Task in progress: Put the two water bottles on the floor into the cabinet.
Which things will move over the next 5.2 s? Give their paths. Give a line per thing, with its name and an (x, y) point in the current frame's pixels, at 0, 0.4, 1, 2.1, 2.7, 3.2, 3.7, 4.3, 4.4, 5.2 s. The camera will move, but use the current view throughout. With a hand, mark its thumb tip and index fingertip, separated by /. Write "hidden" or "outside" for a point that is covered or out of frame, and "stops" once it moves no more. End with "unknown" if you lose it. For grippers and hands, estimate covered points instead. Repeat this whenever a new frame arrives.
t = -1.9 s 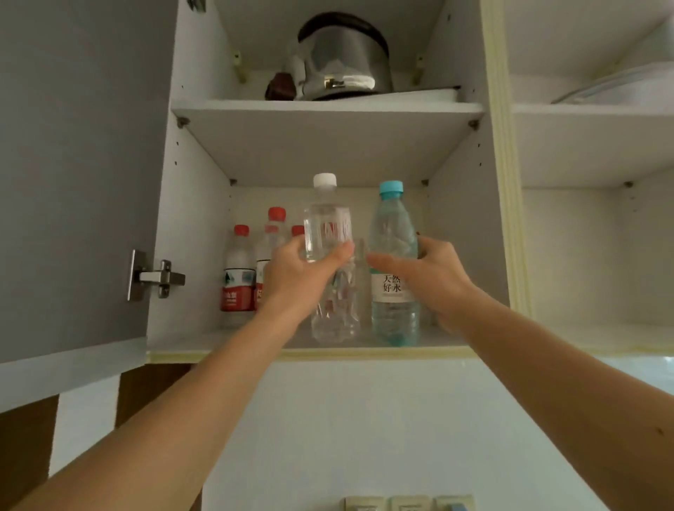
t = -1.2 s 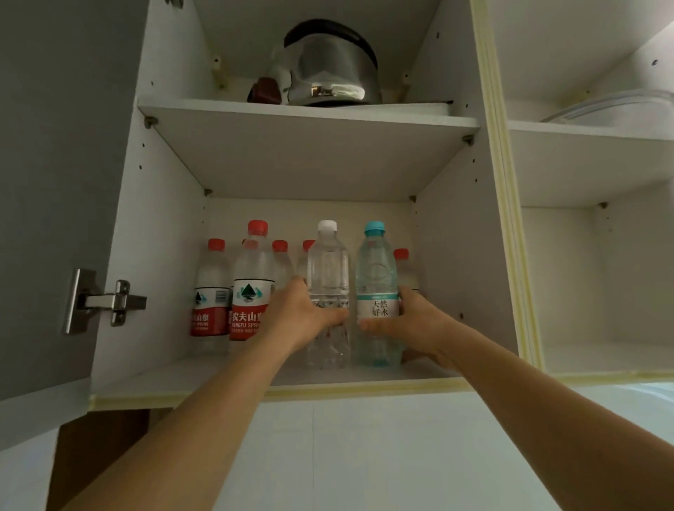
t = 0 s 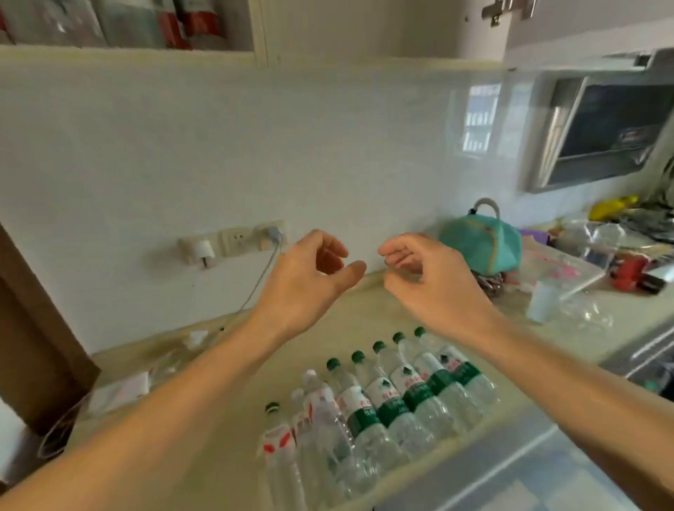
red-capped bottle with landscape label: hidden outside outside outside outside outside outside outside outside (447, 275)
red-capped bottle with landscape label: hidden outside outside outside outside outside outside outside outside (541, 296)
left hand: (366, 261)/(348, 256) (439, 491)/(436, 500) outside outside outside outside outside outside outside (489, 278)/(470, 257)
right hand: (386, 274)/(375, 255) (463, 480)/(459, 457) outside outside outside outside outside outside outside (510, 315)/(531, 280)

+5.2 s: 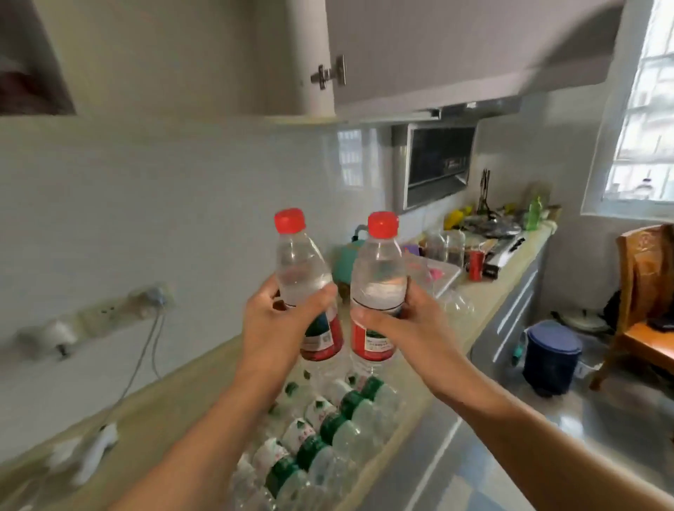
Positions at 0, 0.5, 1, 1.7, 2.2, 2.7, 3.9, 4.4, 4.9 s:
red-capped bottle with landscape label: (309, 295) outside outside outside outside outside hidden hidden hidden
red-capped bottle with landscape label: (378, 295) outside outside outside outside outside hidden hidden hidden
left hand: (332, 290)/(317, 276) outside outside outside outside outside (339, 311)/(344, 319) (417, 501)/outside outside
right hand: (355, 317)/(369, 284) outside/(126, 14) outside outside outside outside (372, 343)/(370, 349) outside outside

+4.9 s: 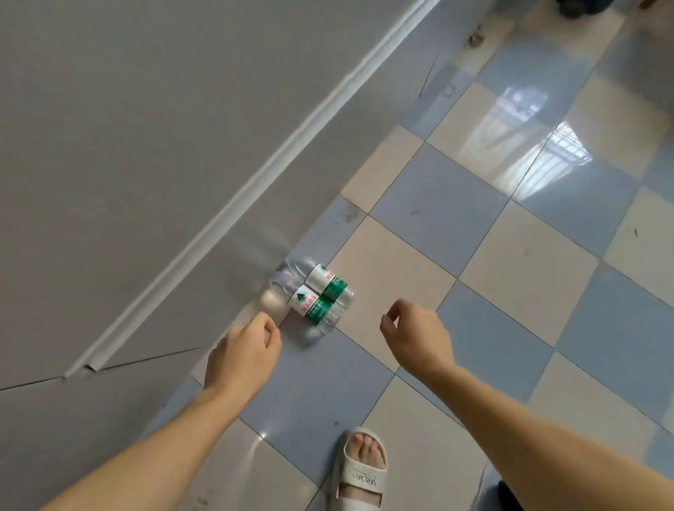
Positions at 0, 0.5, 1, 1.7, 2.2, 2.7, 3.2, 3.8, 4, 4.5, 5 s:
green-capped bottle with green label: (305, 303) (304, 301) (323, 324) (318, 288) (323, 288) (327, 241) hidden hidden hidden hidden hidden
green-capped bottle with green label: (324, 282) (321, 282) (349, 317) (366, 289) (366, 285) (431, 194) hidden hidden hidden hidden hidden
left hand: (271, 327)/(268, 336) (309, 294)/(291, 303) (333, 320)/(322, 305) (330, 296)/(310, 276) (336, 298)/(322, 279) (370, 264)/(332, 217) unknown
right hand: (389, 313)/(390, 323) (333, 291)/(340, 277) (341, 318)/(355, 310) (362, 303)/(373, 278) (352, 299)/(364, 274) (380, 241)/(410, 179) unknown

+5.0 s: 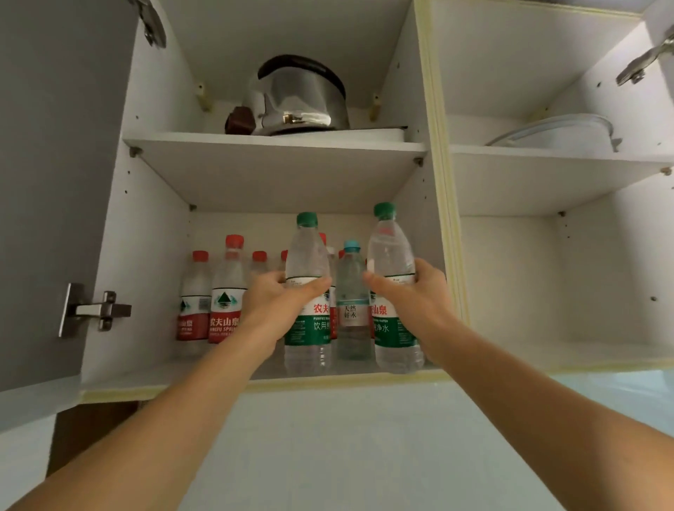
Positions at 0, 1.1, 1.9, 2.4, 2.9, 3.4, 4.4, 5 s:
green-capped bottle with green label: (307, 295) (331, 298) (332, 287) (335, 293) (287, 297) (240, 299) (223, 303) (215, 302)
red-capped bottle with red and white label: (229, 299) (229, 299) (230, 304) (230, 302) (202, 302) (189, 300) (184, 303) (175, 303)
left hand: (332, 279)/(315, 279) (348, 333)/(329, 293) (260, 297)/(202, 256) (251, 320)/(230, 283) (222, 320)/(189, 280) (205, 337)/(175, 268) (177, 326)/(200, 251) (174, 328)/(196, 255)
right hand: (365, 269)/(382, 264) (377, 337)/(382, 285) (303, 304)/(303, 262) (317, 312)/(341, 250) (268, 321)/(306, 263) (224, 327)/(249, 296) (207, 338)/(214, 318) (202, 339)/(207, 318)

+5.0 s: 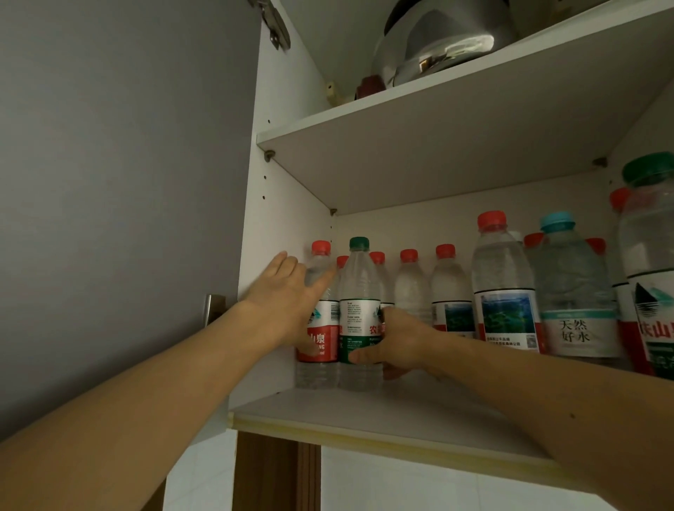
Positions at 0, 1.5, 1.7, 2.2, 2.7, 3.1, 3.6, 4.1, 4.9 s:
red-capped bottle with landscape label: (505, 306) (510, 307) (509, 309) (419, 309) (407, 312) (401, 315) (395, 314) (397, 315) (406, 310)
red-capped bottle with landscape label: (654, 301) (654, 301) (654, 301) (654, 301) (654, 301) (654, 301) (654, 301) (654, 301) (673, 293)
green-capped bottle with green label: (655, 290) outside (673, 303) (499, 307) (471, 312) (460, 313) (448, 314) (444, 316) (454, 317)
left hand: (320, 344)/(335, 259) (544, 316)/(461, 254) (552, 332)/(489, 294) (463, 335)/(417, 293) (444, 371)/(407, 245) (428, 363)/(393, 268) (424, 356)/(387, 264) (410, 346)/(392, 272) (437, 331)/(411, 259)
right hand: (349, 359)/(354, 333) (656, 326)/outside (644, 345)/outside (476, 359)/(500, 314) (462, 358)/(471, 325) (453, 356)/(462, 322) (443, 357)/(441, 328) (441, 355)/(435, 330) (587, 324)/(627, 229)

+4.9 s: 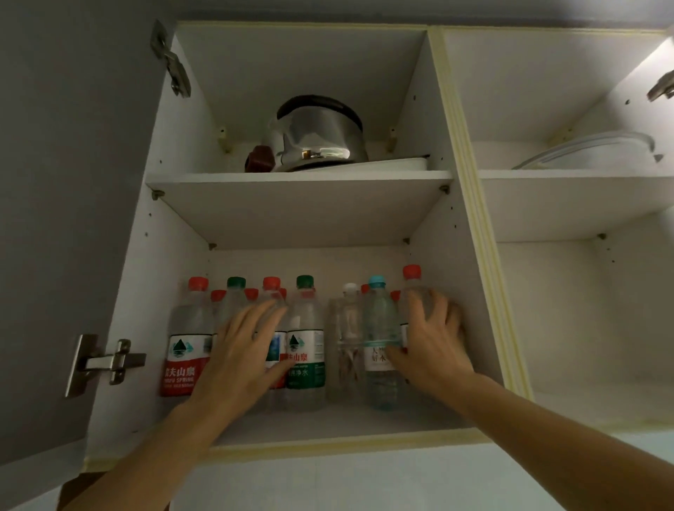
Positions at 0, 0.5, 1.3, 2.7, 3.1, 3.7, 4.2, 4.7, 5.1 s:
clear bottle with white cap: (351, 342) (351, 342) (351, 342) (351, 342) (351, 342) (351, 342) (354, 347) (344, 348) (346, 355)
pale blue bottle with turquoise cap: (380, 343) (380, 343) (389, 341) (400, 341) (397, 342) stops
red-capped bottle with landscape label: (416, 332) (416, 336) (423, 332) (437, 329) (434, 331) (427, 335) stops
left hand: (296, 358)/(282, 301) (391, 293)/(366, 253) (407, 361)/(400, 332) (421, 375)/(402, 338) (418, 377)/(398, 344) (358, 287)/(350, 282) (360, 285)/(357, 282) (350, 279)/(346, 282) (384, 342)/(378, 275)
right hand: (385, 349)/(407, 292) (401, 366)/(434, 310) (421, 380)/(438, 299) (435, 360)/(417, 299) (431, 368)/(416, 297) (436, 370)/(425, 307) (428, 366)/(429, 309) (433, 375)/(428, 313) (433, 370)/(423, 312)

